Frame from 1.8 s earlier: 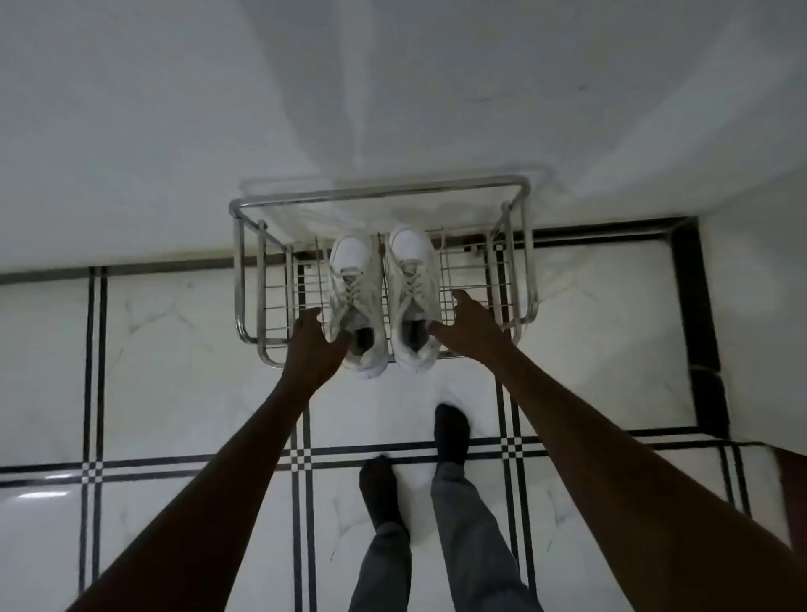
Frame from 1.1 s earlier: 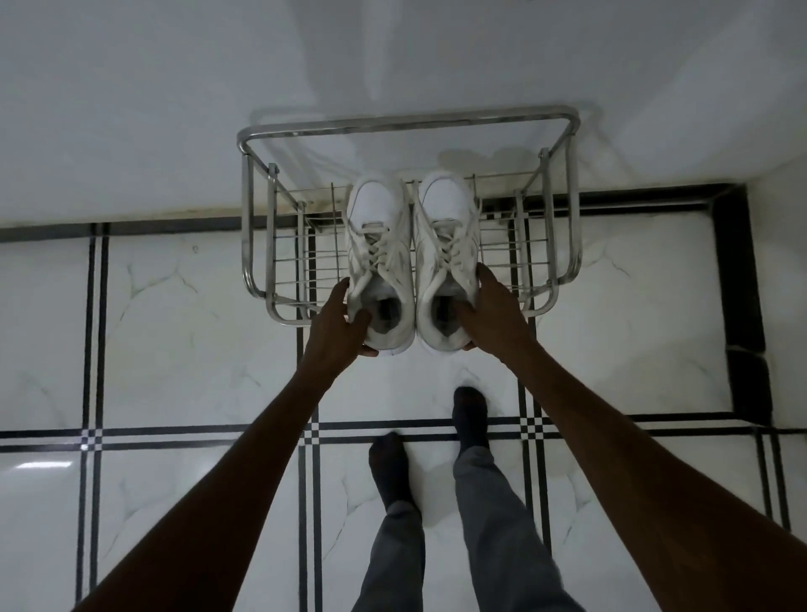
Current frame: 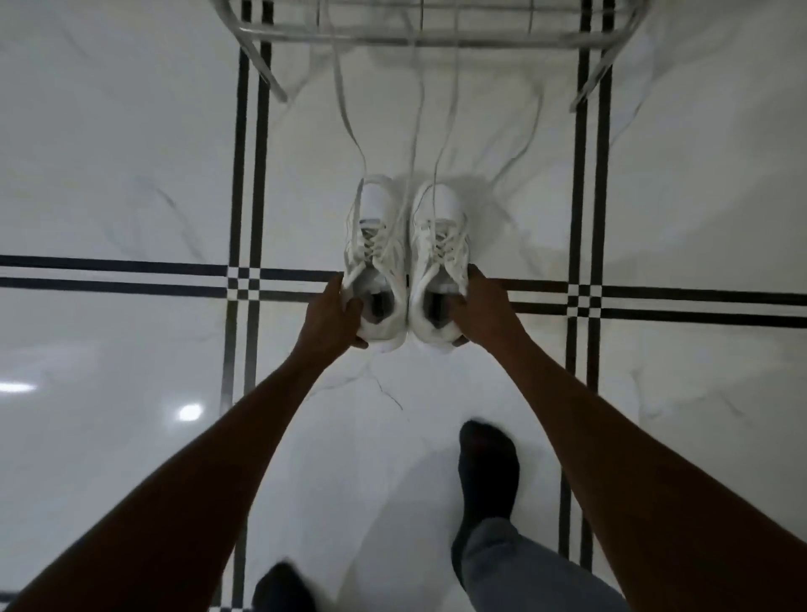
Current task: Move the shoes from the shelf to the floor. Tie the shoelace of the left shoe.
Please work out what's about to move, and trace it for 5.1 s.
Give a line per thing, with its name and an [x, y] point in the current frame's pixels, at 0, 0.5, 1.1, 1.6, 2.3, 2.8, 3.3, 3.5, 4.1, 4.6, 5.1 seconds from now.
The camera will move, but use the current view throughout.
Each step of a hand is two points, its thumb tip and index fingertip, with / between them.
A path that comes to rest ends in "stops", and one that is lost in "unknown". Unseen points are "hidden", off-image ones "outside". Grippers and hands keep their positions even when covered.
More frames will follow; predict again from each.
white sneaker: [376, 262] [376, 286] [374, 301] [358, 312] [357, 323] [346, 326] [338, 344] [339, 338] [343, 329] [351, 315] [352, 317]
white sneaker: [439, 264] [436, 291] stops
left hand: [355, 298]/[348, 281] [373, 302]/[354, 285] [363, 288]/[355, 285] [331, 286]/[330, 295] [334, 297]/[327, 297] [320, 277]/[332, 292] [309, 279]/[326, 288] [319, 280]/[335, 296] [307, 273]/[309, 265] [274, 298]/[272, 295] [323, 307]/[330, 304]
right hand: [452, 296]/[462, 280] [448, 303]/[465, 277] [384, 280]/[386, 280] [378, 287]/[369, 280] [374, 291]/[370, 285] [354, 287]/[358, 291] [316, 311]/[320, 316] [326, 305]/[342, 307] [348, 286]/[353, 277] [391, 280]/[414, 260] [376, 299]/[371, 300]

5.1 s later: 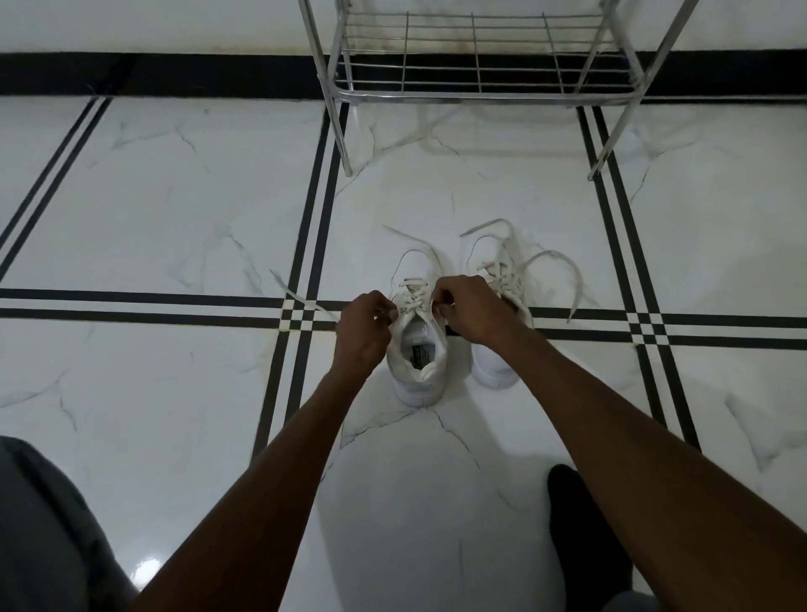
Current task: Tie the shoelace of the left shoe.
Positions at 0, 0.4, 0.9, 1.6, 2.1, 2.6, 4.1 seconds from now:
left hand: [385, 319]/[393, 317] [347, 331]/[362, 316] [383, 312]/[390, 315] [370, 337]/[375, 327] [373, 325]/[370, 326] [378, 314]/[369, 325] [394, 283]/[406, 270]
right hand: [444, 306]/[437, 308] [455, 315]/[447, 307] [443, 312]/[435, 311] [445, 316]/[439, 320] [446, 317]/[438, 323] [435, 311]/[446, 323] [416, 282]/[423, 281]

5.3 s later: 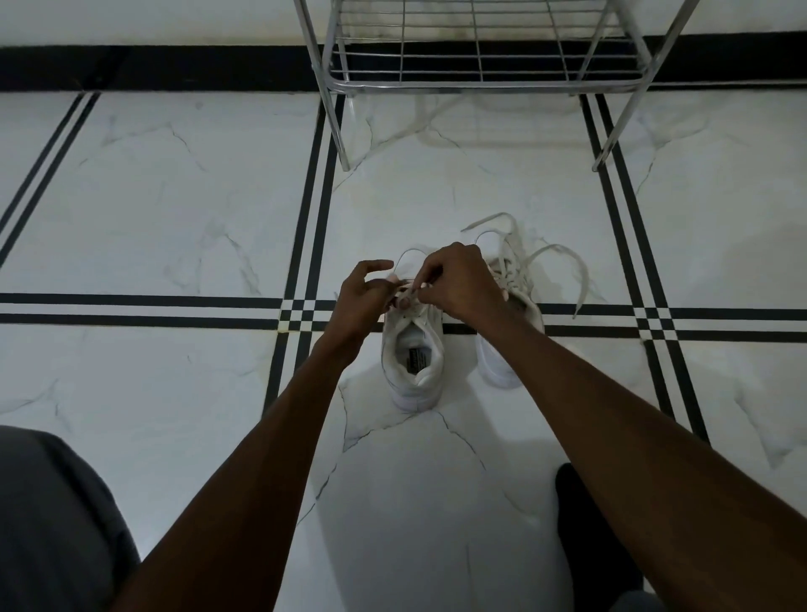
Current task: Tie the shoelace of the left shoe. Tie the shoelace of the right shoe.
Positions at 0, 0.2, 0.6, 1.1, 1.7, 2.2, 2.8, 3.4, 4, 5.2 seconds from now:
white sneaker: [412, 329] [412, 330] [413, 331] [412, 332] [414, 330] [415, 330] [414, 327] [414, 328] [383, 323] [367, 317]
left hand: [392, 277]/[392, 265] [398, 291]/[403, 264] [385, 298]/[386, 297] [342, 326]/[354, 315] [355, 317]/[354, 316] [338, 328]/[348, 322] [358, 326]/[362, 312] [355, 332]/[372, 322] [350, 290]/[365, 313] [477, 328]/[481, 288]
right hand: [420, 296]/[416, 291] [414, 288]/[416, 282] [445, 295]/[452, 292] [477, 299]/[470, 300] [483, 295]/[478, 295] [487, 300]/[479, 303] [478, 313]/[468, 305] [461, 307]/[458, 312] [407, 322]/[413, 318] [514, 326]/[518, 313]

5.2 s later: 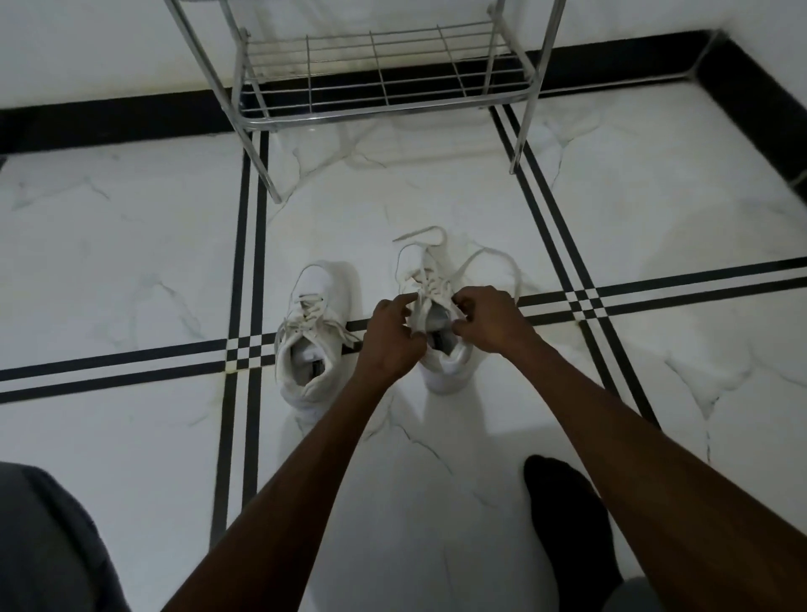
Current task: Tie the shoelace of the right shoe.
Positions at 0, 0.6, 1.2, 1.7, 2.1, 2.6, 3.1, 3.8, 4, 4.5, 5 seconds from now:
white sneaker: [435, 317] [401, 351] [401, 351] [400, 353] [395, 358] [398, 353] stops
left hand: [419, 335]/[417, 297] [399, 327]/[391, 329] [371, 321]/[378, 322] [394, 304]/[390, 320] [377, 274]/[386, 284] [380, 272]/[406, 306] [379, 271]/[393, 278] [362, 300]/[370, 283] [391, 312]/[397, 308] [336, 345]/[337, 339] [360, 338]/[382, 327]
right hand: [454, 327]/[457, 314] [395, 317]/[409, 318] [422, 315]/[425, 315] [407, 308]/[409, 307] [395, 312]/[382, 309] [396, 307]/[405, 314] [410, 299]/[412, 291] [407, 302]/[418, 300] [404, 302]/[413, 298] [443, 313]/[452, 322] [431, 320]/[425, 307]

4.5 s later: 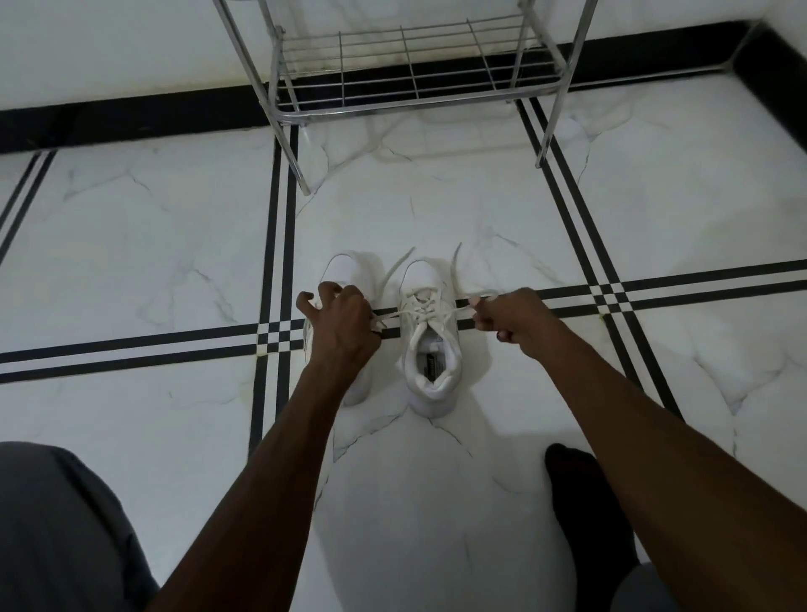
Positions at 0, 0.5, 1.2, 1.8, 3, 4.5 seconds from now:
left hand: [364, 331]/[365, 325] [388, 325]/[408, 315] [381, 333]/[398, 323] [370, 342]/[389, 326] [386, 338]/[399, 327] [404, 272]/[413, 290]
right hand: [469, 302]/[478, 311] [457, 309]/[451, 297] [467, 324]/[459, 322] [476, 322]/[457, 316] [468, 327]/[470, 331] [456, 253]/[448, 272]

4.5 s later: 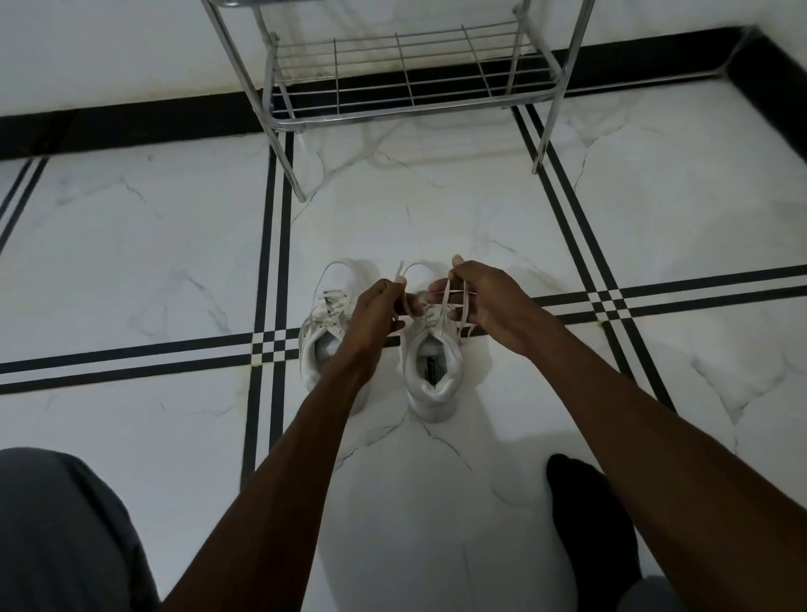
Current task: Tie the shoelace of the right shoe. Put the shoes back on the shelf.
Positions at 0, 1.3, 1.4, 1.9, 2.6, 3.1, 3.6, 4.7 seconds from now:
left hand: [400, 280]/[410, 299] [410, 310]/[395, 276] [410, 306]/[401, 281] [409, 310]/[426, 284] [372, 323]/[382, 319] [370, 326]/[378, 323] [381, 320]/[387, 317] [336, 303]/[312, 287]
right hand: [453, 262]/[445, 280] [422, 297]/[421, 296] [429, 312]/[427, 305] [430, 297]/[434, 293] [476, 316]/[490, 323] [485, 308]/[514, 327] [476, 310]/[485, 301] [430, 356]/[432, 337]

